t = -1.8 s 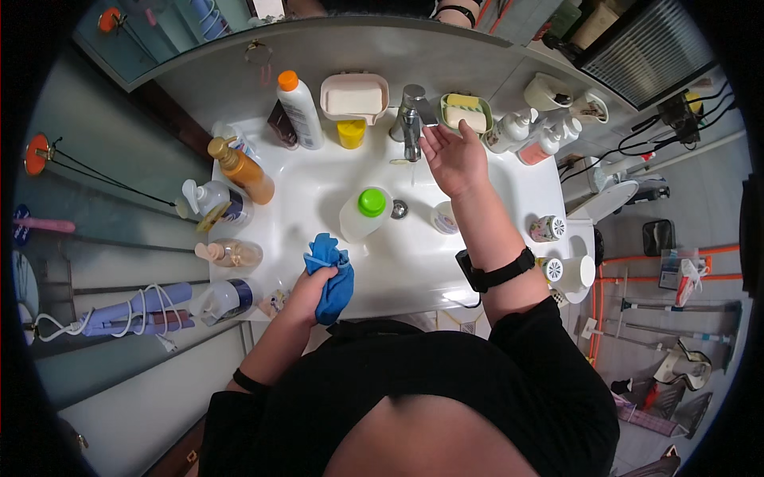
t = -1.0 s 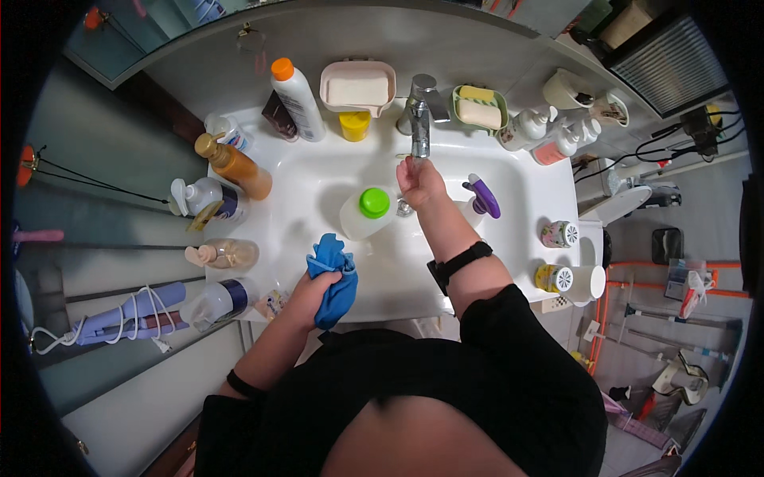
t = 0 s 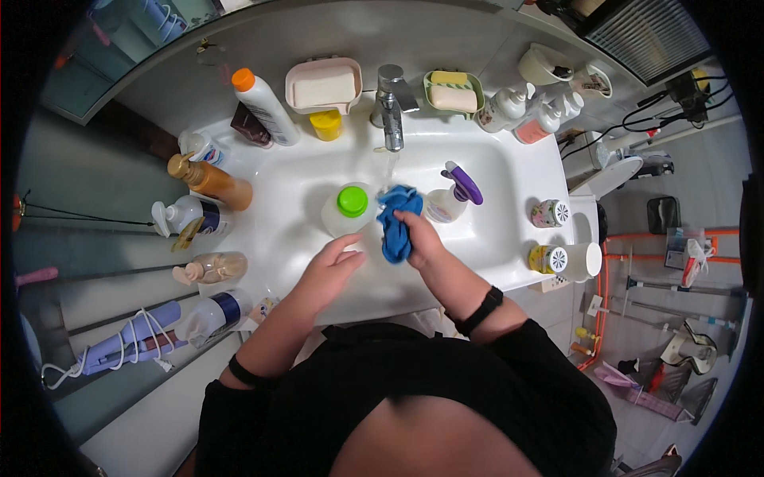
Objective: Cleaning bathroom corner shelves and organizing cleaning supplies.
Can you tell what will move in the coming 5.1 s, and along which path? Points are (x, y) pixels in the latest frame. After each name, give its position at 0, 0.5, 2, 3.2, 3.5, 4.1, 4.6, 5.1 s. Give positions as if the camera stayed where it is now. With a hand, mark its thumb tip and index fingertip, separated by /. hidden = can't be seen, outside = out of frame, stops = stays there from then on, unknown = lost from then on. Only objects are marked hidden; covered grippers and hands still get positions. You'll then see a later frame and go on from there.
blue cleaning cloth: (398, 222) (388, 180) (379, 182) (395, 200) (390, 202) (403, 243) (414, 240) (400, 207)
large detergent bottle with green cap: (347, 211) (347, 211) (318, 204) stops
left hand: (359, 254)/(360, 240) (343, 267)/(342, 254) (333, 226)/(287, 184) (383, 189)/(384, 181) (388, 196)/(389, 181) (405, 233)/(416, 216) (384, 164)/(387, 165) (386, 174)/(387, 177)
right hand: (394, 213)/(389, 207) (402, 152)/(381, 157) (398, 156)/(379, 158) (406, 189)/(400, 181) (399, 199)/(385, 196) (386, 222)/(375, 232) (424, 218)/(409, 225) (405, 193)/(393, 197)

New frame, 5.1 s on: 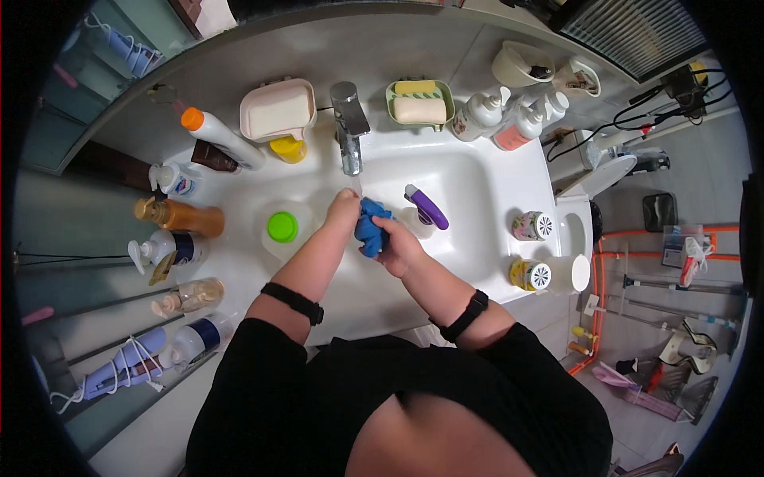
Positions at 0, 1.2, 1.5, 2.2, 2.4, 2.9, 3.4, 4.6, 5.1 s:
blue cleaning cloth: (372, 228) (346, 184) (371, 217) (366, 231) (365, 238) (378, 257) (393, 278) (433, 299) (424, 299)
left hand: (360, 191)/(362, 193) (340, 179)/(345, 175) (356, 192)/(365, 195) (359, 231)/(367, 215) (360, 237)/(368, 220) (375, 256)/(391, 234) (377, 169)/(370, 128) (309, 241)/(268, 215) (301, 238)/(260, 221)
right hand: (376, 213)/(366, 217) (350, 184)/(351, 166) (378, 188)/(369, 188) (366, 217)/(351, 217) (358, 217)/(340, 226) (370, 226)/(357, 234) (398, 249)/(386, 257) (438, 279)/(423, 281) (430, 280)/(415, 282)

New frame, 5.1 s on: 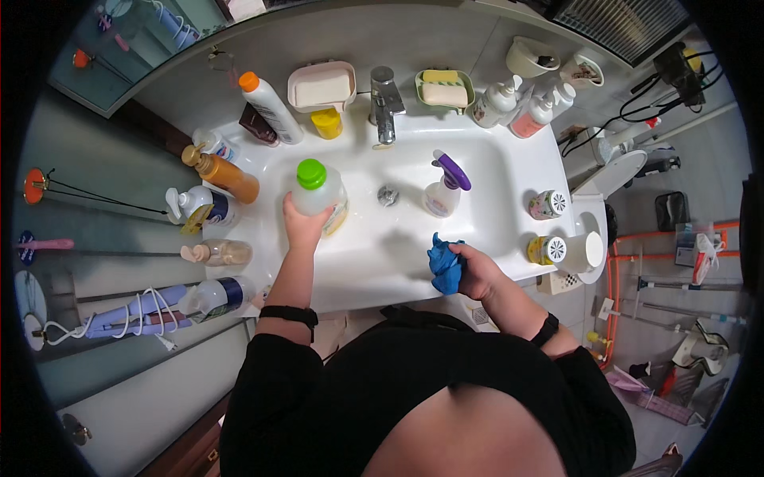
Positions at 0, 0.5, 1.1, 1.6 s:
blue cleaning cloth: (445, 265) (424, 219) (388, 209) (442, 197)
large detergent bottle with green cap: (319, 197) (307, 201) (314, 192) (351, 199)
left hand: (330, 208)/(291, 192) (308, 211)/(270, 180) (301, 200)/(269, 164) (313, 211)/(308, 145)
right hand: (451, 245)/(437, 249) (418, 219)/(421, 190) (389, 232)/(388, 194) (443, 196)/(411, 156)

